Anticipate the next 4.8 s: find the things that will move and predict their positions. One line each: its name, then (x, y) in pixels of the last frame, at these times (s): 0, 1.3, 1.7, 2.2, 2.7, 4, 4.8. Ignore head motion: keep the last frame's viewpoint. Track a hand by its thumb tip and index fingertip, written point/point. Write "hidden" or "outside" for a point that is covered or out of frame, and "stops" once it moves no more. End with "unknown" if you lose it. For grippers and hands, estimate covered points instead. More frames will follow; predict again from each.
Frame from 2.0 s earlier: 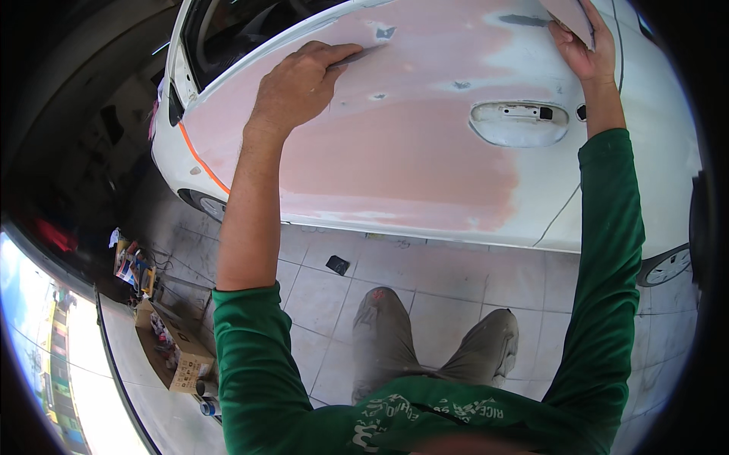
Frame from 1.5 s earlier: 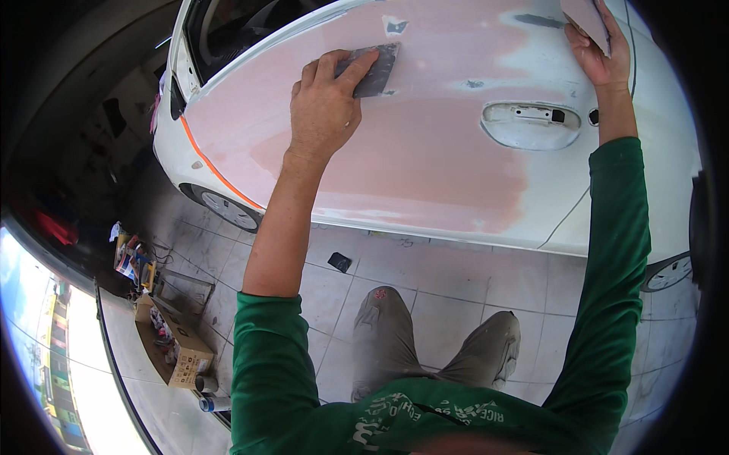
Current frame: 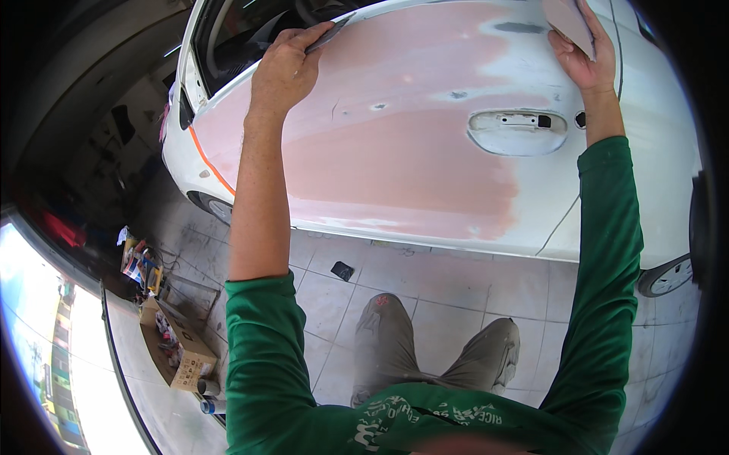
small metal putty spreader: (329, 35) (386, 59) (354, 11) (336, 18) hidden (364, 57) (339, 53)
large metal plate with pink filler: (569, 23) (580, 28) (577, 26) (568, 22) outside (576, 20) (573, 25)
left hand: (318, 51)/(331, 27) (365, 80)/(381, 49) (346, 15)/(363, 2) (321, 24)/(328, 6) (275, 30)/(279, 21) (350, 73)/(360, 44) (319, 70)/(337, 40)
right hand: outside (597, 6)/outside outside outside outside (583, 4)/outside outside

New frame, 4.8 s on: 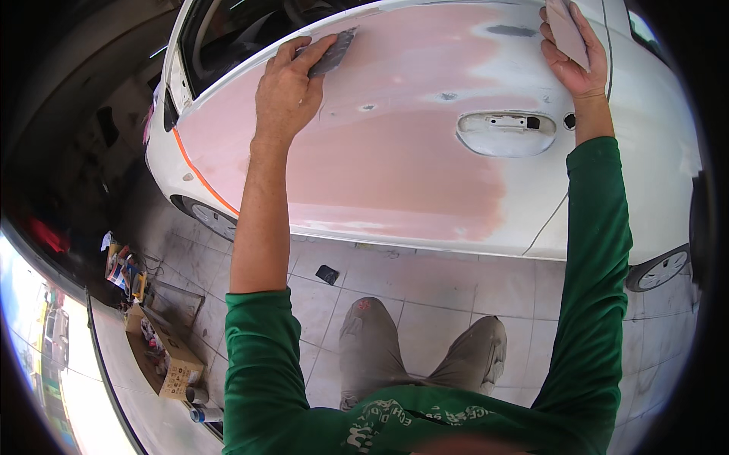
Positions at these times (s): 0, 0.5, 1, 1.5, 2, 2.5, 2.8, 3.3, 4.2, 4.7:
small metal putty spreader: (333, 52) (346, 97) (364, 35) (304, 47) (277, 75) (375, 91) (254, 70) (326, 102) (340, 248) (345, 253)
large metal plate with pink filler: (567, 31) (578, 31) (574, 30) (576, 29) (576, 28) (580, 34) (576, 34) (580, 36) (479, 223) (470, 280)
left hand: (311, 69)/(331, 39) (323, 119)/(350, 82) (359, 57)/(349, 28) (294, 66)/(301, 35) (279, 86)/(277, 64) (356, 111)/(370, 76) (257, 75)/(256, 67) (307, 116)/(321, 91) (341, 264)/(334, 237) (340, 260)/(345, 251)
right hand: (578, 4)/outside (586, 17)/(558, 4) (583, 10)/outside (582, 13)/outside (584, 16)/(556, 3) (590, 9)/outside (587, 8)/(564, 0) (591, 6)/outside (496, 209)/(478, 201) (484, 271)/(463, 262)

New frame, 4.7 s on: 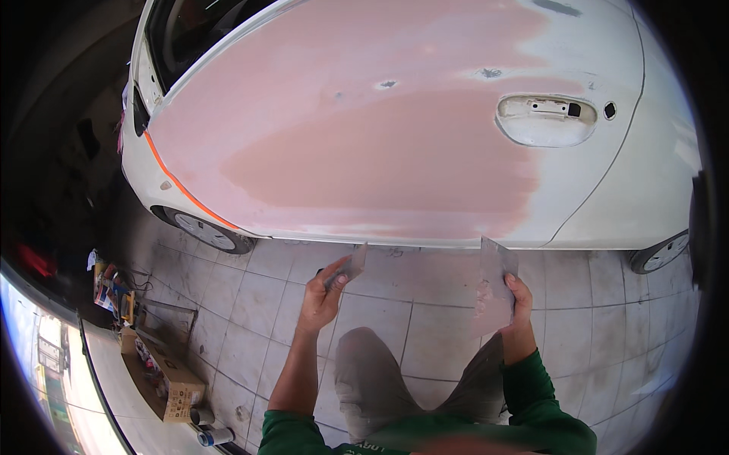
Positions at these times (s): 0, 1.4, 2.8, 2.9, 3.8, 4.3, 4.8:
small metal putty spreader: (350, 266) hidden (287, 43) (288, 44) (302, 47) (274, 68) outside
large metal plate with pink filler: (496, 286) outside outside outside outside outside outside
right hand: (512, 275)/(485, 265) outside outside outside outside outside unknown

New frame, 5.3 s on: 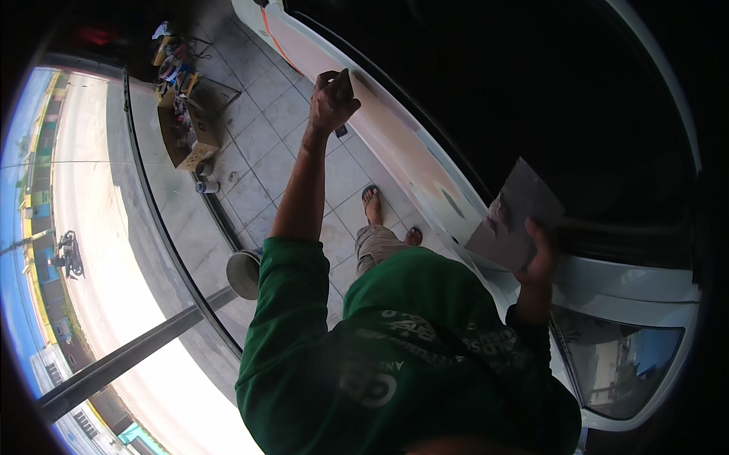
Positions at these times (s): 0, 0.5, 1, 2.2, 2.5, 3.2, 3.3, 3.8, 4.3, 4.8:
small metal putty spreader: (339, 89) (378, 112) (424, 154) (335, 91) (333, 72) (408, 148) (415, 168) (377, 158) (340, 72) (413, 155)
large metal plate with pink filler: (514, 216) (514, 217) (515, 222) (476, 205) (495, 218) (516, 236) (515, 239) (490, 227) (493, 229) (495, 231)
left hand: (353, 103)/(349, 71) (385, 121)/(385, 92) (430, 163)/(424, 132) (336, 100)/(336, 86) (338, 78)/(339, 64) (412, 166)/(421, 147) (417, 184)/(428, 165) (375, 176)/(375, 156) (337, 86)/(340, 69) (412, 171)/(425, 151)
right hand: (526, 229)/(525, 205) (531, 225)/(521, 202) (532, 227)/(520, 202) (494, 205)/(487, 183) (510, 219)/(504, 196) (535, 238)/(523, 211) (534, 239)/(520, 215) (508, 227)/(492, 204) unknown

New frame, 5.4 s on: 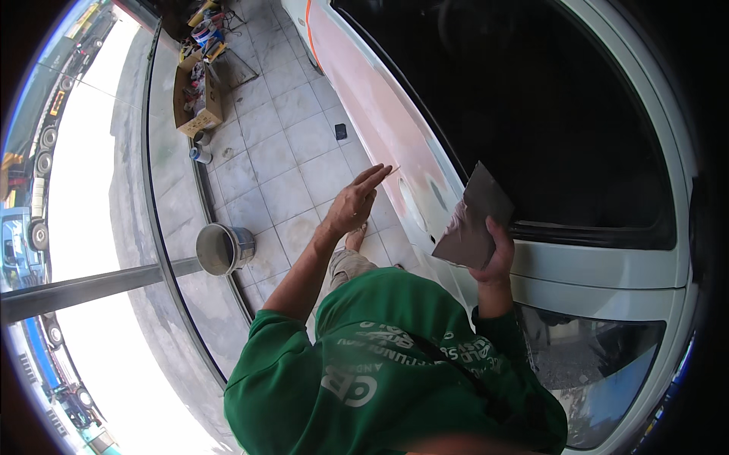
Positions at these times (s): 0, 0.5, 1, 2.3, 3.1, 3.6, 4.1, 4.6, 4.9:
small metal putty spreader: (390, 172) (359, 62) (416, 142) (320, 217) (227, 139) (216, 55) (247, 69) (300, 76) (311, 58)
large metal plate with pink filler: (474, 218) (484, 237) (486, 249) (379, 221) (262, 146) (257, 60) (281, 73) (317, 96) (314, 115)
left hand: (371, 191)/(390, 167) (354, 74)/(363, 58) (402, 156)/(418, 136) (332, 243)/(352, 238) (221, 158)/(229, 141) (214, 75)/(220, 58) (247, 78)/(255, 65) (295, 83)/(303, 72) (306, 62)/(316, 54)
right hand: (490, 219)/(477, 198) (500, 245)/(492, 221) (502, 254)/(492, 229) (381, 223)/(381, 207) (260, 143)/(260, 141) (262, 52)/(257, 62) (280, 70)/(284, 72) (322, 94)/(323, 93) (319, 111)/(322, 110)

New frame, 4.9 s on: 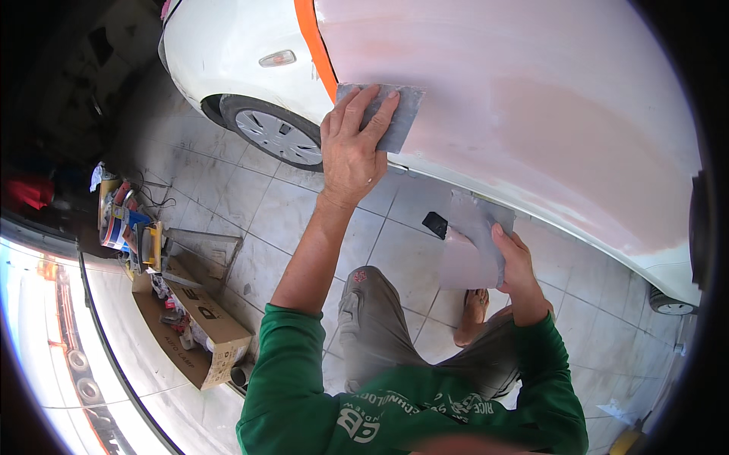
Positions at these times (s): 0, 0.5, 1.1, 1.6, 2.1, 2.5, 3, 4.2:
small metal putty spreader: (382, 116) (396, 102) (392, 103) (381, 103) (383, 111) (363, 83) (375, 74) (393, 111)
large metal plate with pink filler: (476, 240) (511, 253) (523, 227) (519, 222) (517, 226) (519, 226) (519, 228) (523, 223)
left hand: (365, 137)/(393, 95) (379, 112)/(408, 77) (376, 117)/(402, 82) (358, 115)/(388, 81) (362, 118)/(394, 89) (355, 99)/(378, 65) (357, 95)/(389, 55) (378, 125)/(405, 96)
right hand: (493, 222)/(472, 217) (536, 240)/(508, 235) (552, 217)/(525, 204) (549, 210)/(523, 199) (548, 215)/(522, 202) (550, 216)/(525, 204) (550, 217)/(522, 204) (553, 211)/(526, 200)

